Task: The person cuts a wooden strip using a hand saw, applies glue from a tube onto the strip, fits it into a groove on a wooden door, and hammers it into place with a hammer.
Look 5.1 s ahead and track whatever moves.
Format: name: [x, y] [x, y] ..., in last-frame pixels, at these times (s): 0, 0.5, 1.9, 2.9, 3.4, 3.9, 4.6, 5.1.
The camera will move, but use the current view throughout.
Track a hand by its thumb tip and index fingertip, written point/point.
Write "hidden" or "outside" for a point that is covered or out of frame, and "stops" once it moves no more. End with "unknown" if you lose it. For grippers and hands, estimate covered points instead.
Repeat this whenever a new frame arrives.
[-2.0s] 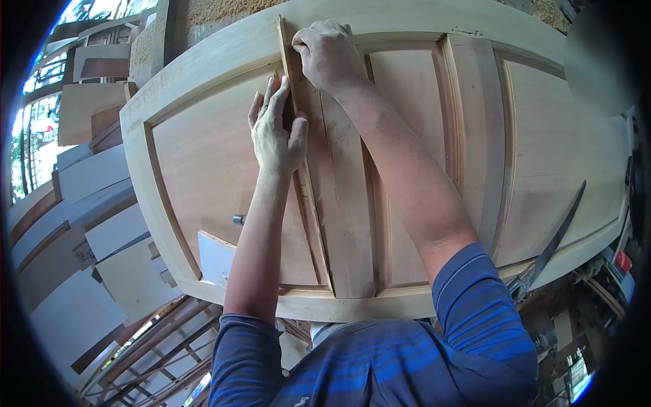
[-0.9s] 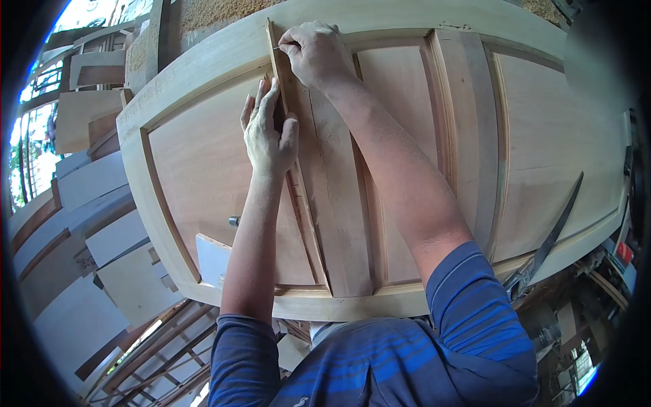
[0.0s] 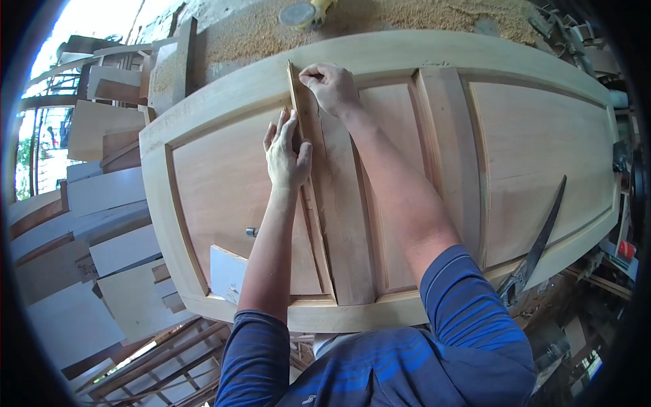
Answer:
thin wooden strip: [312, 191] [278, 192] outside [213, 390] [175, 330] [181, 336] [293, 349] [341, 348]
small white board: [229, 275] [229, 275] [229, 275] [229, 275] [227, 277] [232, 279] [354, 302] [371, 318]
left hand: [304, 144]/[295, 114] [257, 120]/[254, 100] outside [221, 396]/[225, 391] [188, 326]/[189, 320] [191, 335]/[194, 328] [289, 353]/[293, 347] [350, 355]/[350, 347]
right hand: [300, 75]/[300, 76] [417, 252]/[418, 248] outside outside [229, 322]/[230, 299] [233, 324]/[227, 282] [360, 332]/[362, 317] [399, 344]/[404, 333]

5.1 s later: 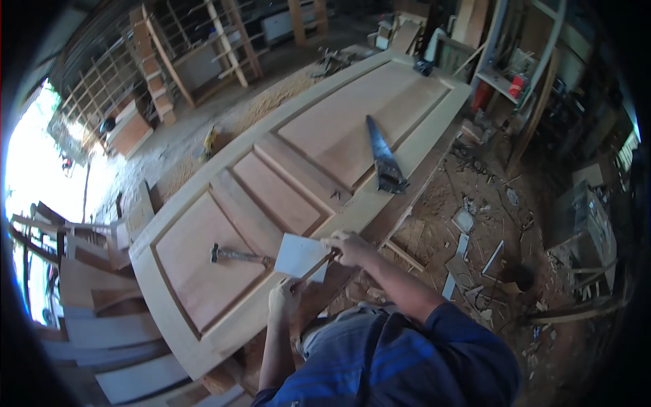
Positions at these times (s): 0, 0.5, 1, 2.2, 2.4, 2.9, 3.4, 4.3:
thin wooden strip: [295, 286] [278, 292] [270, 288] [279, 272] [276, 269] [269, 272] [267, 280] [272, 280]
small white board: [303, 257] [306, 236] stops
left hand: [303, 284]/[301, 282] [309, 272]/[299, 264] [304, 276]/[293, 268] [302, 272]/[291, 262] [302, 269]/[291, 262] [302, 267]/[294, 257] [305, 270]/[303, 265] [317, 260]/[315, 247]
right hand: [337, 259]/[324, 242] [340, 253]/[337, 242] [336, 255]/[329, 240] [353, 251]/[345, 238] [353, 250]/[345, 238] [347, 243]/[342, 230] [338, 257]/[336, 249] [338, 247]/[335, 241]

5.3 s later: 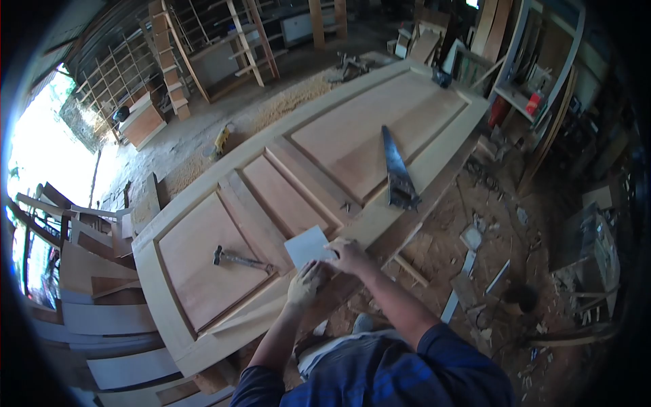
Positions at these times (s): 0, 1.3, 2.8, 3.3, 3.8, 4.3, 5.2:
thin wooden strip: [275, 296] [278, 294] [281, 298] [284, 306] [282, 298] stops
hand saw: [397, 171] [362, 278] [363, 281] [361, 285] [364, 285] [365, 283] [360, 278]
left hand: [318, 286]/[323, 273] [322, 269]/[320, 261] [322, 276]/[321, 271] [325, 285]/[323, 279] [323, 279]/[323, 270] stops
right hand: [325, 260]/[327, 247] [387, 319]/[398, 322] [386, 321]/[398, 324] [381, 319]/[388, 317] [383, 318]/[392, 321] stops

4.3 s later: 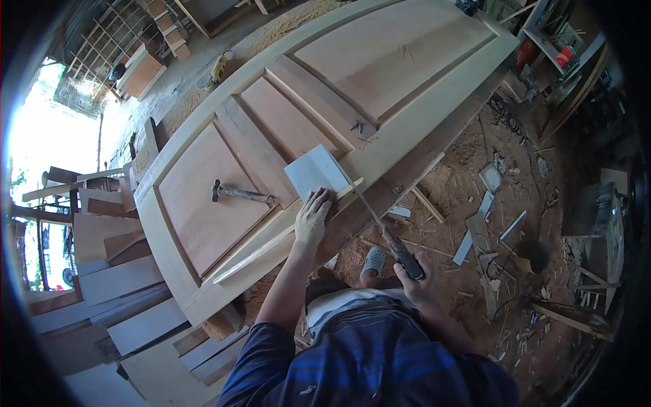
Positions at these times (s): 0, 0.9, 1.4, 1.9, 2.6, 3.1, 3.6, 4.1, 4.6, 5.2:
thin wooden strip: [285, 234] [286, 234] [289, 229] [287, 233] [291, 228] [300, 220] [298, 223] stops
left hand: [328, 211]/[330, 202] [329, 212]/[330, 203] [328, 212]/[330, 203] [330, 211]/[330, 205] [334, 209]/[331, 202] [302, 223]/[298, 218] [341, 199]/[339, 195] [343, 194]/[341, 191] [344, 192]/[341, 192] [342, 191]/[333, 179]

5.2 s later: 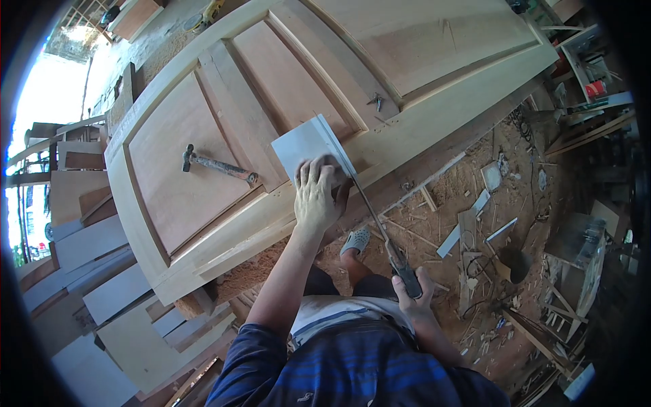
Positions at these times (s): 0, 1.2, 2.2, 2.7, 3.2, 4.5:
thin wooden strip: [285, 224] [277, 227] [267, 229] [255, 227] [248, 232] [240, 230]
hand saw: [374, 217] [375, 225] [397, 188] [371, 190] [358, 189] [321, 217]
left hand: [346, 184]/[337, 167] [350, 186]/[323, 147] [326, 194]/[322, 186] [312, 195]/[302, 188] [304, 202]/[291, 198] [295, 204]/[292, 199]
right hand: [396, 278]/[410, 286] [392, 286]/[404, 260] [423, 281]/[432, 254] [404, 279]/[412, 252] [394, 277]/[404, 249] [343, 288]/[362, 260]

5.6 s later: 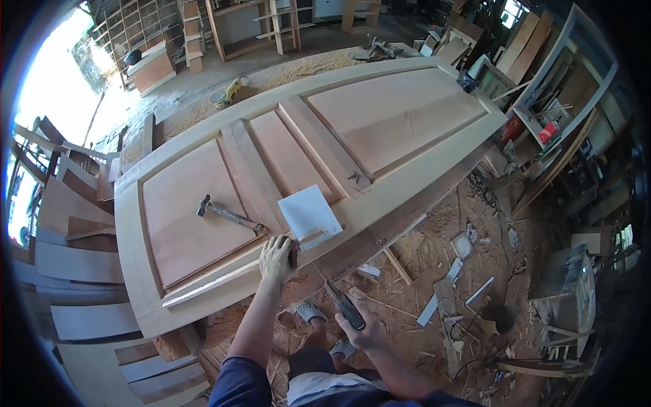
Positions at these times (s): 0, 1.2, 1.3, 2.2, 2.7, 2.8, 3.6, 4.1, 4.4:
hand saw: [325, 280] [329, 285] [341, 276] [319, 278] [321, 282] [319, 276] [329, 296] [329, 294] [315, 259]
right hand: [337, 315]/[345, 294] [363, 338]/[368, 320] [373, 338]/[377, 320] [345, 330]/[351, 312] [344, 335]/[352, 315] [340, 325]/[347, 307] [342, 331]/[349, 311] [345, 337]/[353, 316] [328, 303]/[335, 284]

